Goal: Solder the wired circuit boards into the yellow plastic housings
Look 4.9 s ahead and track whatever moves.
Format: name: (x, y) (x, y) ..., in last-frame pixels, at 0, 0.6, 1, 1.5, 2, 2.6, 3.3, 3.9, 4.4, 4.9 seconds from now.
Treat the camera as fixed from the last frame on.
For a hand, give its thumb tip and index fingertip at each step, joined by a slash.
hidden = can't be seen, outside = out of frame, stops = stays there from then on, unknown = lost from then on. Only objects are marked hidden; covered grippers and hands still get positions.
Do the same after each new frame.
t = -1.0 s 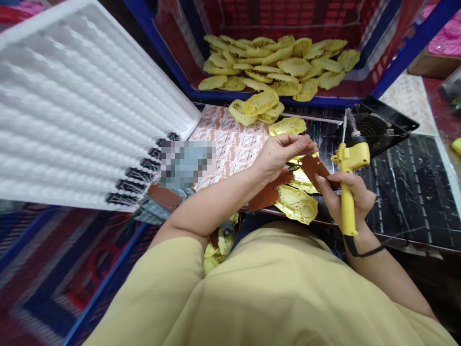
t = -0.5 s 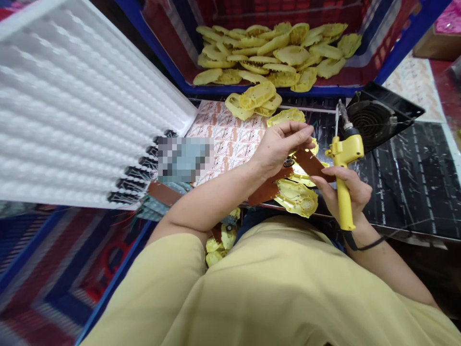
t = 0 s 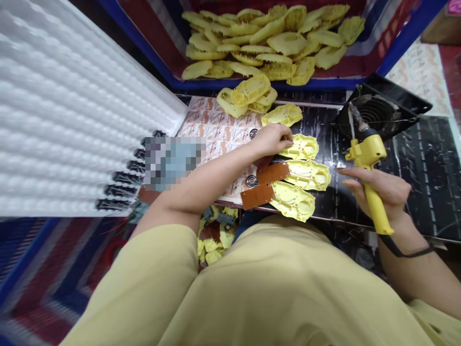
yellow soldering gun: (372, 173) (382, 181) (376, 177) (376, 174) (386, 175) (373, 187) (382, 187) (377, 185) (382, 188) (381, 188)
brown wired circuit board: (264, 161) (268, 164) (269, 163) (268, 164) (270, 163) (268, 165) (269, 164) (271, 161) (275, 155) (279, 151)
brown wired circuit board: (273, 173) (273, 173) (273, 173) (273, 173) (273, 173) (273, 173) (273, 173) (273, 173) (277, 174) (284, 167)
brown wired circuit board: (258, 196) (258, 196) (258, 196) (258, 196) (258, 196) (258, 196) (258, 196) (258, 196) (261, 196) (268, 179)
left hand: (286, 143)/(290, 143) (295, 147)/(298, 149) (295, 148)/(299, 151) (294, 148)/(298, 151) (293, 149)/(298, 151) (293, 150)/(298, 152) (295, 151)/(298, 152) (290, 140)/(294, 140) (265, 212)/(282, 171) (270, 186)/(278, 145)
right hand: (340, 179)/(339, 171) (355, 180)/(369, 164) (350, 174)/(355, 171) (347, 176)/(354, 172) (359, 175)/(381, 148) (350, 183)/(353, 175) (359, 181)/(366, 187) (358, 181)/(375, 165) (368, 181)/(382, 168) (366, 180)/(377, 170)

